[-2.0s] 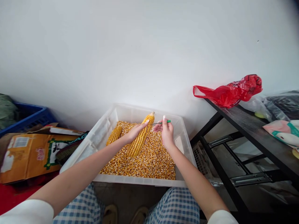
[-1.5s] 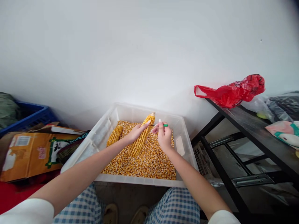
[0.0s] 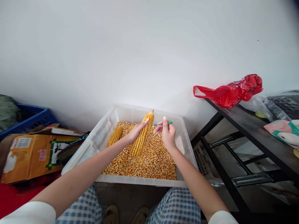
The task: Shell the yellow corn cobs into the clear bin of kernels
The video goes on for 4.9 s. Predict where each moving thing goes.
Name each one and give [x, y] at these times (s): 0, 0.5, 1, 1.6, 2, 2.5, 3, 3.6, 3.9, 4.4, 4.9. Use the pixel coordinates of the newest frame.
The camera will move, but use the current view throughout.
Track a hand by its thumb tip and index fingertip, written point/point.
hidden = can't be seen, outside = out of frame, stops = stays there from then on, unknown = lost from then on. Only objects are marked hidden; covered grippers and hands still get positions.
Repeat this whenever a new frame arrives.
left hand: [147, 122]/[152, 130] [148, 123]/[154, 130] [151, 124]/[152, 130] [149, 125]/[149, 131] [151, 126]/[152, 131] [148, 123]/[153, 128] [149, 124]/[151, 132] [150, 126]/[148, 132] stops
right hand: [165, 121]/[161, 125] [166, 120]/[161, 124] [164, 123]/[159, 126] [166, 120]/[160, 124] [164, 119]/[159, 125] [167, 119]/[162, 123] [165, 121]/[161, 124] [159, 126]/[156, 129] [162, 123]/[157, 127] [168, 120]/[162, 125] [164, 118]/[160, 125]

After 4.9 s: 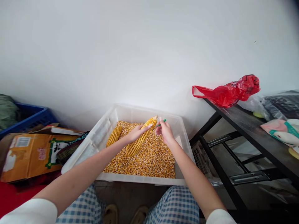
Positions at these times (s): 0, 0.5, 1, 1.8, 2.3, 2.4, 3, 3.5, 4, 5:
green-handled screwdriver: [160, 124] [160, 124] [163, 123] [161, 126] [163, 124] [161, 124] [165, 122] [164, 123] [165, 122] [167, 120]
right hand: [163, 117]/[159, 124] [164, 120]/[159, 125] [168, 118]/[163, 123] [165, 121]/[160, 125] [165, 118]/[161, 124] [164, 118]/[160, 124] [169, 117]/[164, 121] [168, 119]/[163, 122] [168, 118]/[163, 123] [172, 116]/[166, 120]

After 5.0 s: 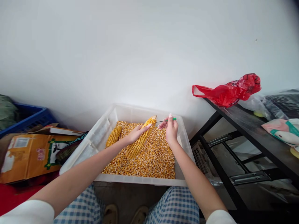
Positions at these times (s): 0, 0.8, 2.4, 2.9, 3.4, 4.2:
yellow corn cob: [141, 138] [140, 138] hidden [138, 146] [138, 143] [136, 142]
green-handled screwdriver: [166, 120] [162, 124] [162, 124] [160, 126] [161, 126] [158, 127]
right hand: [171, 116]/[166, 120] [165, 120]/[160, 124] [163, 120]/[160, 127] [160, 124]/[158, 130] [162, 124]/[158, 130] [157, 125]/[156, 131]

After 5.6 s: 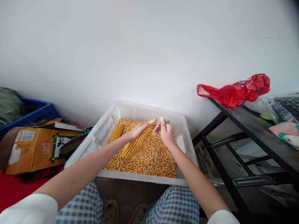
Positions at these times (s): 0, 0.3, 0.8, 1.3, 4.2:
yellow corn cob: [138, 141] [138, 136] [139, 139] [139, 139] [146, 137]
left hand: [151, 124]/[154, 129] [152, 127]/[149, 129] [151, 123]/[154, 127] [152, 125]/[154, 131] [143, 119]/[148, 123]
right hand: [163, 120]/[159, 125] [164, 119]/[160, 124] [171, 116]/[165, 121] [169, 118]/[164, 122] [171, 139]/[168, 135]

